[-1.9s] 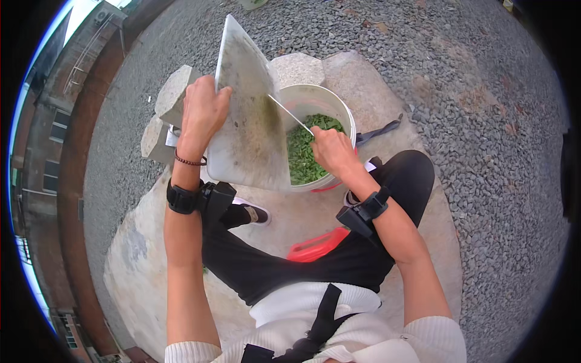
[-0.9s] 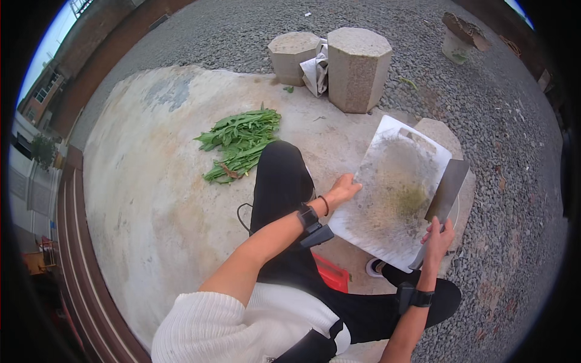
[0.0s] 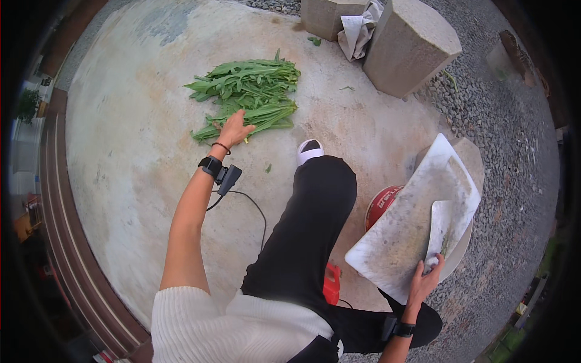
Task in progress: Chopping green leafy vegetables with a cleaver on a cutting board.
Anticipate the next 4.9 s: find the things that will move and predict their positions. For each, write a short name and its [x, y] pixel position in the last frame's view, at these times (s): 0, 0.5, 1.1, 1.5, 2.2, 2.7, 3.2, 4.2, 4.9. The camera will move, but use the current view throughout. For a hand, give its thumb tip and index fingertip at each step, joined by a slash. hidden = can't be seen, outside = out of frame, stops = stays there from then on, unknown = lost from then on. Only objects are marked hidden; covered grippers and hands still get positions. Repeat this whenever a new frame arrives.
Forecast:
white cutting board: [416, 221] [421, 229] [421, 229] [426, 232] [415, 220] [415, 215] [423, 229] stops
steel cleaver: [439, 229] [446, 234] [445, 236] [446, 238] [439, 230] [434, 223] [448, 248] [443, 223] [460, 261]
bunch of long green leaves: [250, 121] [250, 127] [248, 135] [247, 117] [237, 127] [247, 40] [537, 205] [399, 182] [388, 195]
withered brown leaf: [216, 126] [216, 126] [223, 141] [222, 120] [226, 114] [231, 106] [450, 224] [370, 180] [351, 206]
left hand: [254, 129]/[243, 117] [266, 131]/[265, 110] [264, 131]/[268, 120] [265, 112]/[266, 108] [245, 128]/[246, 116] [259, 34]/[262, 15] [525, 169]/[529, 142] [407, 210]/[433, 204] [408, 248]/[436, 229]
right hand: [421, 264]/[438, 255] [426, 271]/[441, 262] [427, 270]/[443, 263] [427, 272]/[443, 266] [423, 265]/[438, 257] [415, 257]/[434, 248] [454, 259]/[465, 245] [424, 264]/[437, 260] [433, 287]/[441, 279]

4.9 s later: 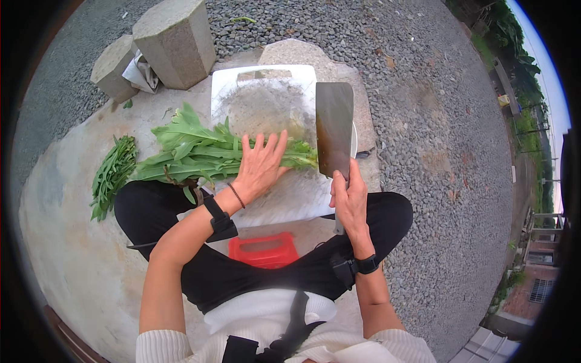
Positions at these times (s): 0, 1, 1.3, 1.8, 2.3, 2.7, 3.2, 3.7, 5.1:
steel cleaver: [334, 127] [317, 128] [313, 152] [318, 129] [299, 133] [319, 131] [297, 134] [322, 134] [299, 125]
left hand: [286, 168]/[286, 131] [288, 169]/[288, 140] [284, 169]/[286, 141] [285, 167]/[287, 140] [285, 165]/[287, 139] [288, 169]/[285, 139] [285, 166]/[286, 144] [286, 161]/[293, 139] [283, 167]/[285, 153]
right hand: [335, 174]/[339, 159] [328, 161]/[333, 152] [329, 191]/[334, 180] [326, 165]/[331, 157] [314, 177]/[317, 167] [328, 170]/[332, 163] [313, 174]/[317, 164] [334, 173]/[337, 167] [312, 157]/[318, 151]

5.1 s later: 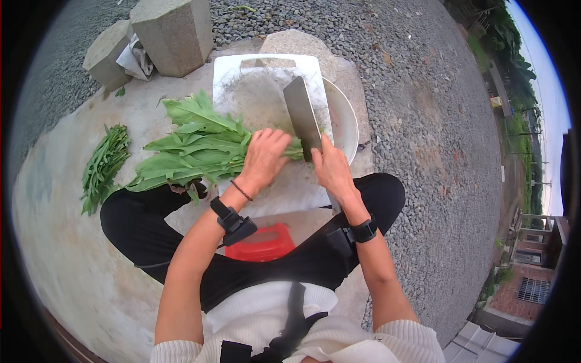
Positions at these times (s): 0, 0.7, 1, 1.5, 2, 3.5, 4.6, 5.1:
steel cleaver: [302, 116] [296, 107] [299, 109] [294, 108] [297, 108] [303, 111] stops
bunch of long green leaves: [213, 148] [224, 138] [232, 138] [232, 138] [232, 138] [227, 107] [218, 104] [230, 99]
withered brown leaf: [184, 189] [184, 189] [184, 189] [187, 191] [144, 181] [169, 173] [170, 137] [204, 166]
left hand: [284, 158]/[287, 144] [296, 153]/[297, 122] [231, 167]/[217, 163] [191, 190]/[189, 189] [129, 180]/[132, 185] [139, 187]/[139, 190] [121, 142]/[128, 141] [179, 160]/[173, 164]
right hand: [314, 149]/[319, 143] [308, 143]/[318, 127] [306, 144]/[319, 126] [302, 144]/[314, 128] [305, 145]/[316, 128] [253, 119]/[255, 117] [258, 130]/[255, 115] [266, 118]/[267, 110]

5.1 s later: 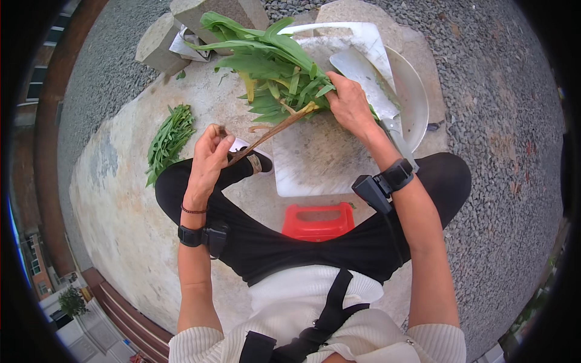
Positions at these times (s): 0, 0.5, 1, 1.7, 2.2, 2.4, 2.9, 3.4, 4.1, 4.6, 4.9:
steel cleaver: [365, 82] [365, 82] [365, 82] [365, 82] [365, 82] [365, 82] [365, 82] [360, 83] [395, 25] [396, 66] [390, 97]
bunch of long green leaves: [283, 73] [281, 94] [279, 96] [282, 96] [294, 102] [294, 102] [294, 102] [285, 111] [285, 108] [284, 114] [283, 117]
withered brown leaf: [259, 141] [274, 139] [295, 147] [246, 161] [268, 140] [356, 126] [497, 119] [471, 133] stops
left hand: [233, 135]/[228, 139] [266, 149]/[260, 154] [284, 159]/[285, 160] [227, 170]/[231, 182] [261, 152]/[268, 154] [293, 127]/[300, 128] [311, 128]/[301, 82] [335, 153]/[340, 94] [346, 126]/[350, 82] [354, 108]/[350, 79] [355, 110]/[350, 83]
right hand: [326, 91]/[326, 82] [309, 120]/[313, 93] [307, 124]/[311, 95] [317, 120]/[314, 96] [292, 159]/[279, 103] [304, 137]/[291, 109] [427, 102]/[438, 91] [374, 154]/[394, 131] [417, 102]/[424, 88] [415, 118]/[421, 110] [406, 145]/[413, 138]

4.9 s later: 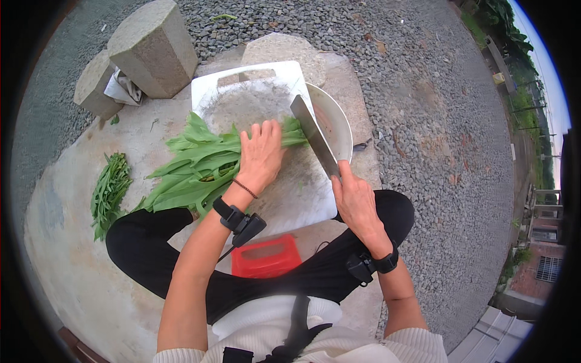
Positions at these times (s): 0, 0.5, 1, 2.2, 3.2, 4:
steel cleaver: [314, 134] [285, 107] [316, 137] [318, 139] [315, 125] [279, 123]
bunch of long green leaves: [213, 163] [209, 168] [211, 171] stops
left hand: [282, 149]/[275, 123] [283, 159]/[278, 132] [289, 155]/[281, 128] [288, 159]/[282, 135] [288, 161]/[283, 129] [283, 162]/[281, 146]
right hand: [334, 177]/[340, 170] [306, 149]/[311, 142] [339, 182]/[347, 179] [340, 183]/[348, 180] [331, 164]/[338, 162] [305, 167]/[309, 159]

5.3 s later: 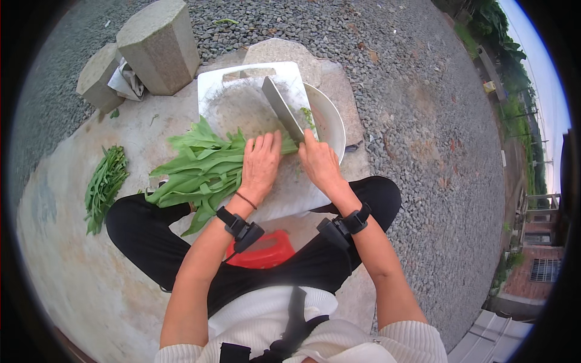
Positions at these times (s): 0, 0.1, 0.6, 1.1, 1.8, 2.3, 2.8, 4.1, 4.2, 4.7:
steel cleaver: [282, 109] [291, 114] [313, 135] [287, 126] [323, 129] [301, 151] [276, 116] [277, 103] [276, 104] [310, 125]
left hand: [278, 156]/[278, 131] [279, 156]/[279, 131] [278, 155]/[278, 136] [277, 154]/[278, 148] [277, 157]/[278, 142] [276, 158]/[279, 144] [275, 157]/[278, 143] [284, 152]/[283, 143] [284, 153]/[284, 142] [279, 153]/[284, 138]
right hand: [301, 146]/[307, 142] [309, 148]/[315, 144] [333, 175]/[339, 174] [307, 165]/[313, 160] [334, 163]/[340, 163] [324, 195]/[330, 190] [295, 158]/[301, 151] [295, 143]/[300, 138] [294, 143]/[300, 139] [323, 160]/[329, 159]

